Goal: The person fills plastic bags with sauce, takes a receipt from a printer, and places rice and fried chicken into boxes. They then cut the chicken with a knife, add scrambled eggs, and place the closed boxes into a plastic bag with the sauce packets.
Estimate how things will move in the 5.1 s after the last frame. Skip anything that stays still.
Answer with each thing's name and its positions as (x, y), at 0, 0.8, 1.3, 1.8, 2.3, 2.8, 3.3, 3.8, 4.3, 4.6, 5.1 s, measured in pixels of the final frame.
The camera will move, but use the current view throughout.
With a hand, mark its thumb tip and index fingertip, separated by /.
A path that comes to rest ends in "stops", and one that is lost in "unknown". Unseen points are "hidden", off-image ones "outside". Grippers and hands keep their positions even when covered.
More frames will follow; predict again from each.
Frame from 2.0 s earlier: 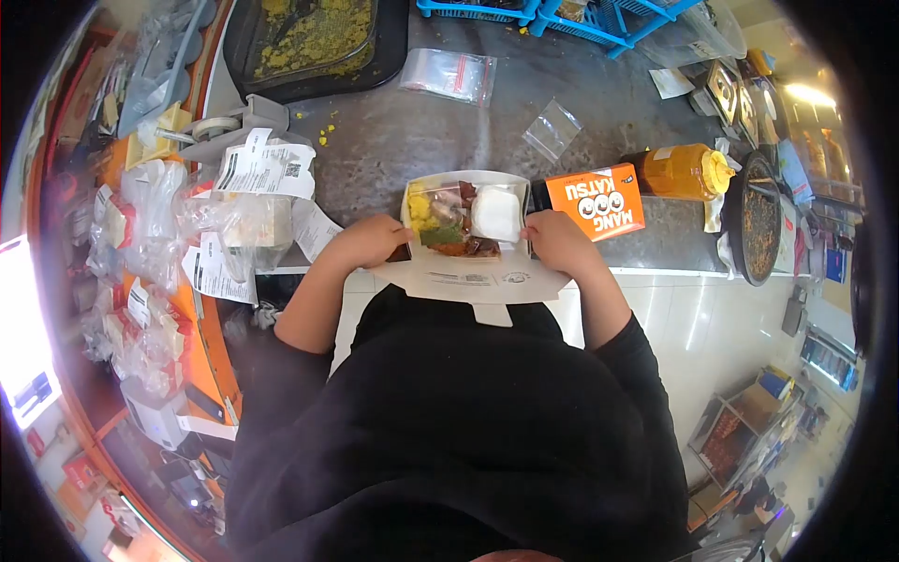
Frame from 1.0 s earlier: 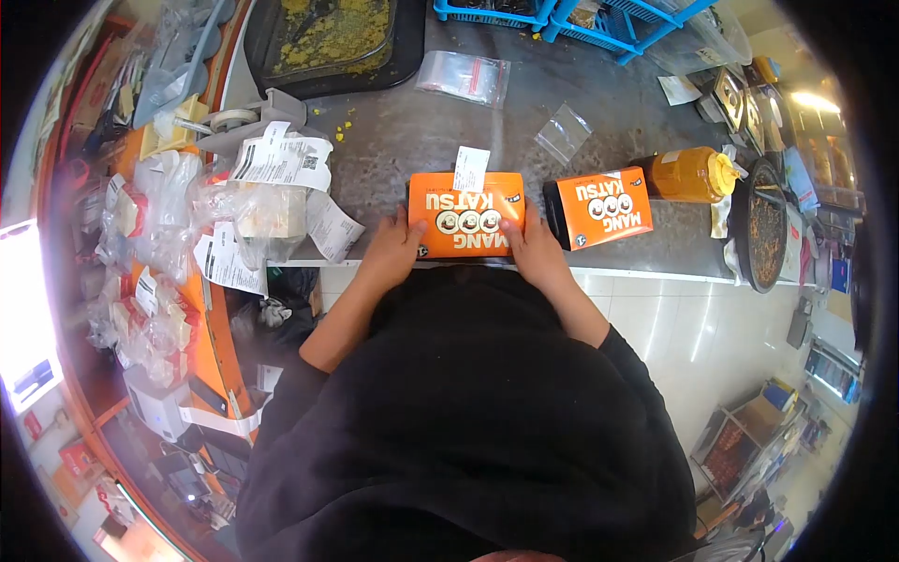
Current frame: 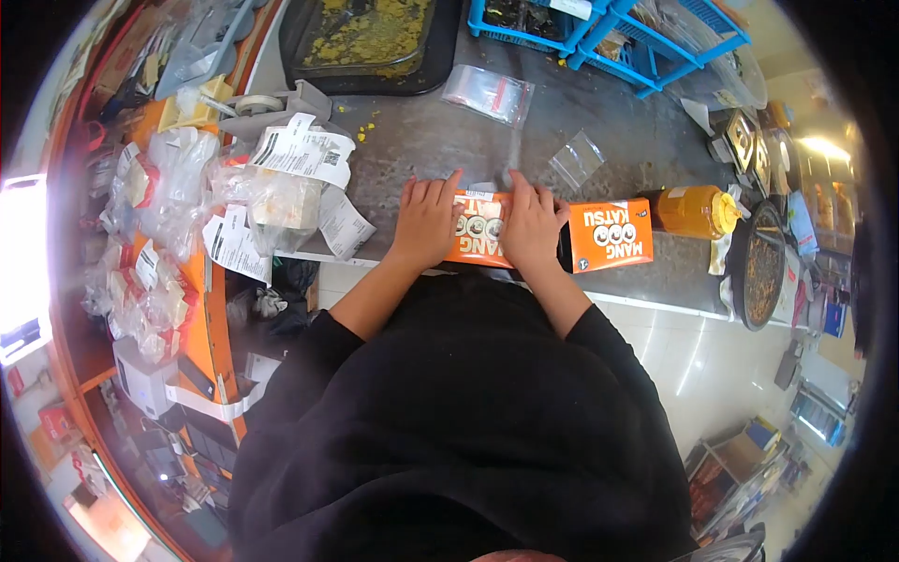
large clear plastic bag: hidden hidden hidden (141, 235) (180, 206) (151, 217) (165, 205) (170, 193) (75, 268) (104, 241) (161, 227)
left hand: (458, 208)/(456, 173) (426, 254)/(409, 221) (122, 392)/(89, 348) (141, 341)/(143, 316) (155, 304)/(161, 292) (150, 239)/(145, 236) (174, 244)/(161, 237) (172, 222)/(161, 210) (165, 216)/(157, 209) (100, 257)/(99, 221) (149, 262)/(164, 240)
right hand: (505, 200)/(511, 173) (518, 223)/(510, 191) (167, 267)/(180, 276) (144, 218)/(142, 225) (159, 185)/(160, 185) (133, 201)/(135, 200) (170, 196)/(157, 193) (181, 177)/(183, 178) (66, 250)/(69, 254) (69, 188)/(72, 192) (137, 114)/(145, 110)

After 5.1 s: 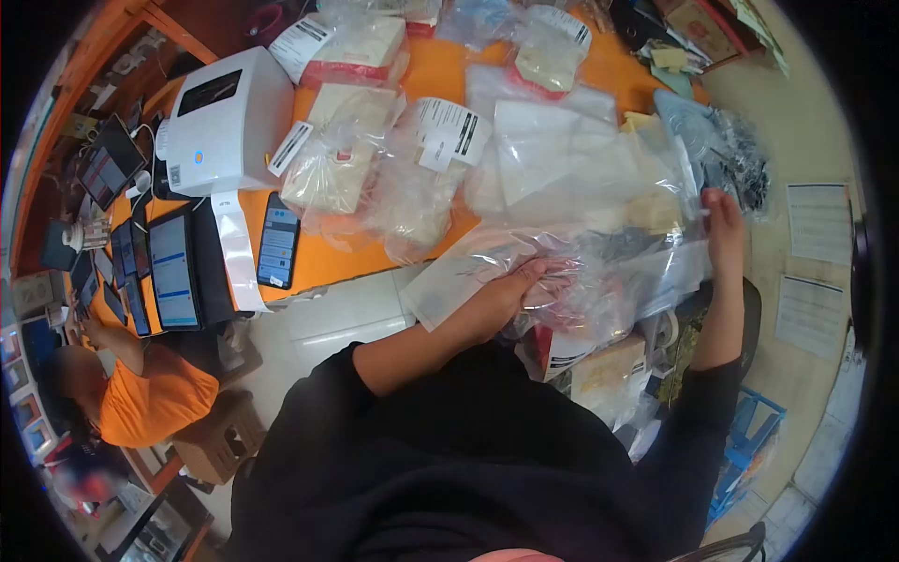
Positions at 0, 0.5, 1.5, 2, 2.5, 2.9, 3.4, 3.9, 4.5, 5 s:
orange Mang Katsu meal box: hidden hidden hidden hidden hidden hidden hidden hidden (580, 533) (649, 544)
large clear plastic bag: (576, 246) (541, 283) (557, 205) (531, 217) (538, 216) (541, 218) (702, 306) (669, 448) (629, 493) (641, 440)
plastic-wrapped cutlery packet: hidden hidden (678, 161) (687, 170) (672, 159) (714, 164) hidden hidden hidden hidden
left hand: (544, 262)/(562, 265) (568, 297)/(572, 308) (497, 232)/(500, 215) (471, 239)/(468, 224) (478, 244)/(473, 231) (480, 240)/(478, 225) (610, 328)/(606, 307) (591, 473)/(608, 467) (616, 495)/(621, 492) (616, 450)/(621, 442)
right hand: (715, 194)/(708, 193) (568, 307)/(586, 307) (682, 177)/(680, 173) (687, 166)/(683, 177) (669, 180)/(675, 178) (714, 175)/(724, 172) (740, 383)/(756, 386) outside (557, 541)/(596, 523) (614, 548)/(672, 541)

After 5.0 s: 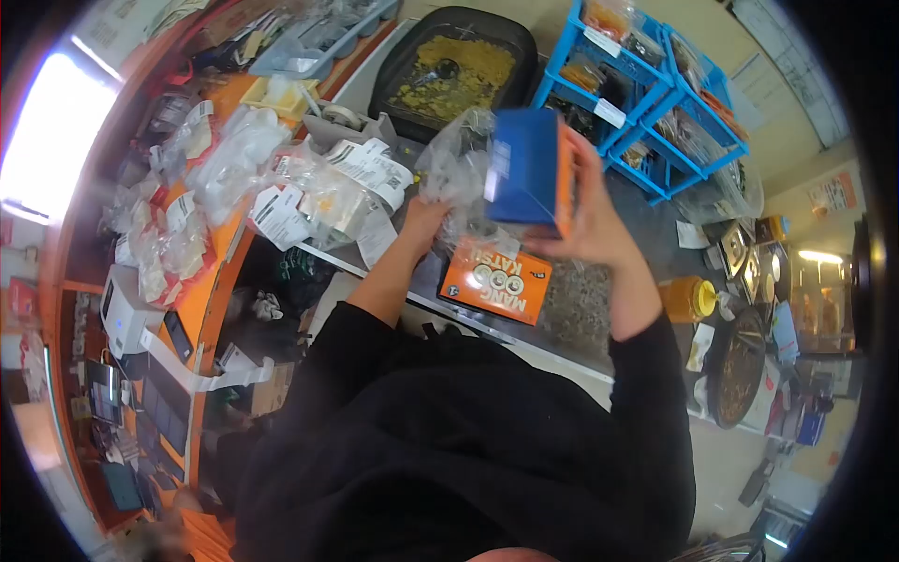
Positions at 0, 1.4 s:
orange Mang Katsu meal box: (531, 173) (490, 204)
large clear plastic bag: (461, 169) (492, 187)
left hand: (454, 202)/(454, 194) (444, 162)/(435, 147)
right hand: (533, 246)/(564, 128) (502, 319)/(485, 256)

